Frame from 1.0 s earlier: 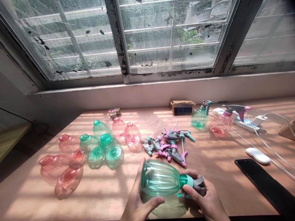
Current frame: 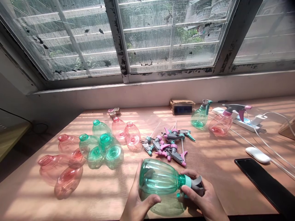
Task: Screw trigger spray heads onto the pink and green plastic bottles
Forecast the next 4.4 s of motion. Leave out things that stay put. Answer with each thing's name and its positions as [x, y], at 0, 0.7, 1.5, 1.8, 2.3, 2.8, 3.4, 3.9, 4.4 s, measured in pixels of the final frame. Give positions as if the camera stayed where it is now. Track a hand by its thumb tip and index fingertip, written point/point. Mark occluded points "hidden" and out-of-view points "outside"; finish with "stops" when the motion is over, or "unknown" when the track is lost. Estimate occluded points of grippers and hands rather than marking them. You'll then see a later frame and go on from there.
green plastic bottle: [160, 177] [160, 177] [161, 178] [161, 177] [159, 177] [160, 176] [160, 173] [161, 170] [163, 171]
left hand: [158, 192]/[143, 160] [160, 189]/[147, 159] [162, 194]/[143, 159] [161, 192]/[144, 159] [160, 190]/[144, 158] [158, 190]/[144, 159] [154, 184]/[143, 159] [153, 180]/[144, 160] [149, 180]/[145, 162]

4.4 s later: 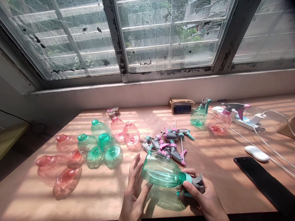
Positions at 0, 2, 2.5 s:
green plastic bottle: [162, 170] outside [141, 197]
grey and teal trigger spray head: [196, 182] outside [184, 168]
left hand: [148, 180]/[144, 162] outside/[120, 217] [111, 202]/[124, 180]
right hand: [183, 179]/[181, 174] [176, 205]/outside [194, 218]/[166, 183]

